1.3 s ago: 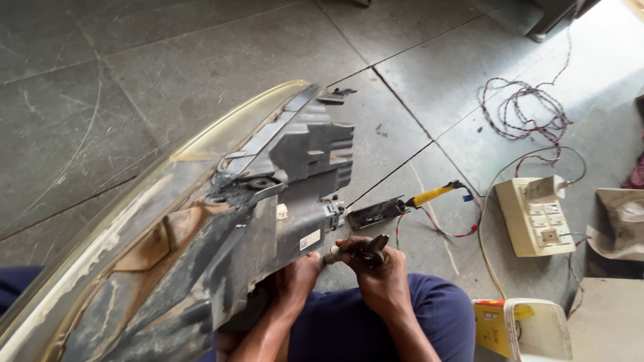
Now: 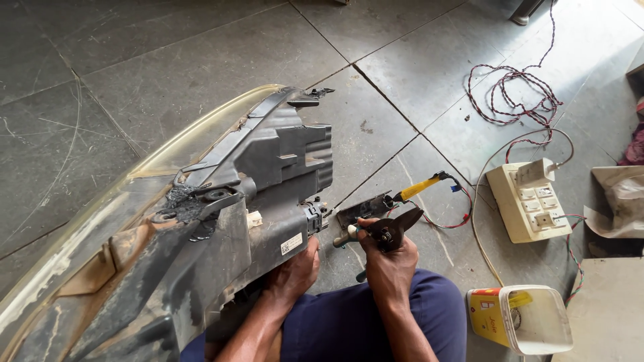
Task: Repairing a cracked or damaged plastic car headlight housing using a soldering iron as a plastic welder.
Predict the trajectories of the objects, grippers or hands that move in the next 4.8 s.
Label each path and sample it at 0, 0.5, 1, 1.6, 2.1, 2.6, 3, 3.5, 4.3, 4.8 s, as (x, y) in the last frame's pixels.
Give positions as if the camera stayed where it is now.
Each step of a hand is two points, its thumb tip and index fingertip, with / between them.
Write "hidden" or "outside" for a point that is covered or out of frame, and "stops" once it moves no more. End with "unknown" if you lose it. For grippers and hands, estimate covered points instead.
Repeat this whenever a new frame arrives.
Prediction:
car headlight housing: (186, 236) (183, 241) (192, 244) (191, 243) (187, 244) (200, 246) (198, 250) (190, 239) (191, 236) (181, 239)
metal snips with green handles: (382, 234) (376, 238) (353, 255) (360, 248) (364, 244) (345, 248) (360, 251) (349, 252) (369, 235) (367, 236)
left hand: (311, 250)/(308, 252) (307, 247)/(305, 242) (305, 245)/(305, 245) (310, 254)/(310, 249) (301, 241)/(302, 239) (316, 247)/(308, 236) (319, 248)/(306, 233) (310, 247)/(310, 241) (310, 242)/(302, 235) (308, 246)/(307, 245)
right hand: (360, 233)/(361, 223) (351, 237)/(353, 227) (329, 253)/(328, 241) (336, 246)/(338, 236) (337, 243)/(340, 233) (323, 249)/(324, 237) (329, 246)/(331, 235) (323, 244)/(323, 232) (342, 234)/(344, 225) (343, 235)/(346, 227)

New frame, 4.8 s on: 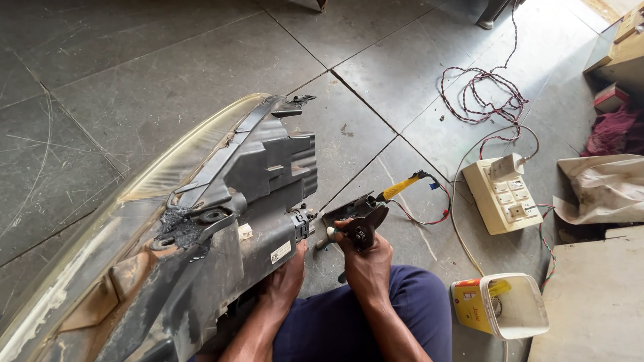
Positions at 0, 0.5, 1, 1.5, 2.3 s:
car headlight housing: (171, 245) (179, 248) (189, 249) (188, 247) (199, 242)
metal snips with green handles: (358, 233) (352, 237) (343, 246) (334, 251) (351, 233)
left hand: (299, 246)/(298, 245) (296, 242)/(292, 246) (298, 245)/(294, 249) (305, 244)/(297, 242) (249, 263)/(280, 244)
right hand: (336, 234)/(338, 226) (326, 237)/(328, 228) (317, 246)/(319, 233) (312, 248)/(312, 236) (328, 232)/(330, 223)

